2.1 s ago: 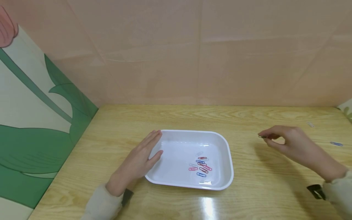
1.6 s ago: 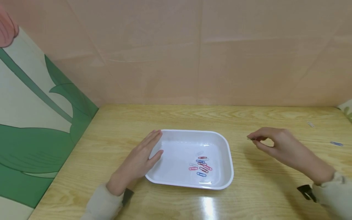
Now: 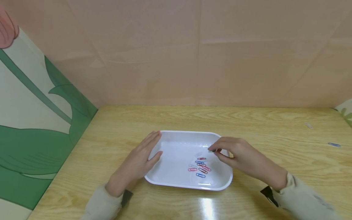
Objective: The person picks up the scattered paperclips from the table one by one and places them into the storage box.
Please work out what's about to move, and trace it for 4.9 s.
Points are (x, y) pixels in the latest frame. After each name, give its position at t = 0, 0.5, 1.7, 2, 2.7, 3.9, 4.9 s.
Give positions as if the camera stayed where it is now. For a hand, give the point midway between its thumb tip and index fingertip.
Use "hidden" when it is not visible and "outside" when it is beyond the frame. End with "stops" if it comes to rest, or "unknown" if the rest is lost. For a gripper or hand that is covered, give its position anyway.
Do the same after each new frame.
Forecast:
green paperclip: (212, 151) (201, 159) (189, 171) (191, 172) stops
right hand: (220, 154) (209, 161) (197, 171) (198, 173) (200, 174) (196, 172) (210, 162)

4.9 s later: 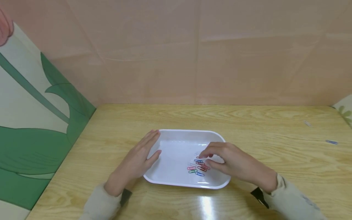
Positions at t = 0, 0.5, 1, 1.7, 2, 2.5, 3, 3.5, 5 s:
right hand: (209, 161) (218, 160) (226, 157) (246, 157) (255, 157) (266, 157) (277, 153) (290, 150) unknown

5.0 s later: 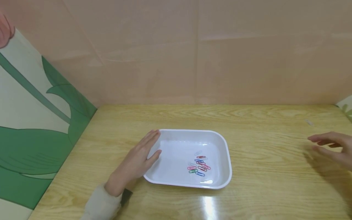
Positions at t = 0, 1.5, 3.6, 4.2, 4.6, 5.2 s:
blue paperclip: (335, 142) (335, 142) (329, 146) (319, 145) (311, 143) (294, 145)

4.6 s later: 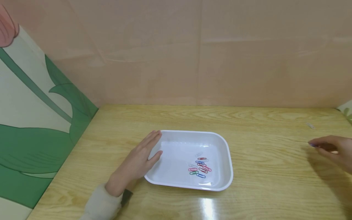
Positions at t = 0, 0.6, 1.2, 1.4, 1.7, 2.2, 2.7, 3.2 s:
blue paperclip: (313, 145) (296, 146) (273, 150) (267, 151) (257, 153) (241, 154) (228, 155) hidden
right hand: (317, 145) (303, 146) (280, 153) (274, 154) (265, 157) (250, 158) (235, 158) unknown

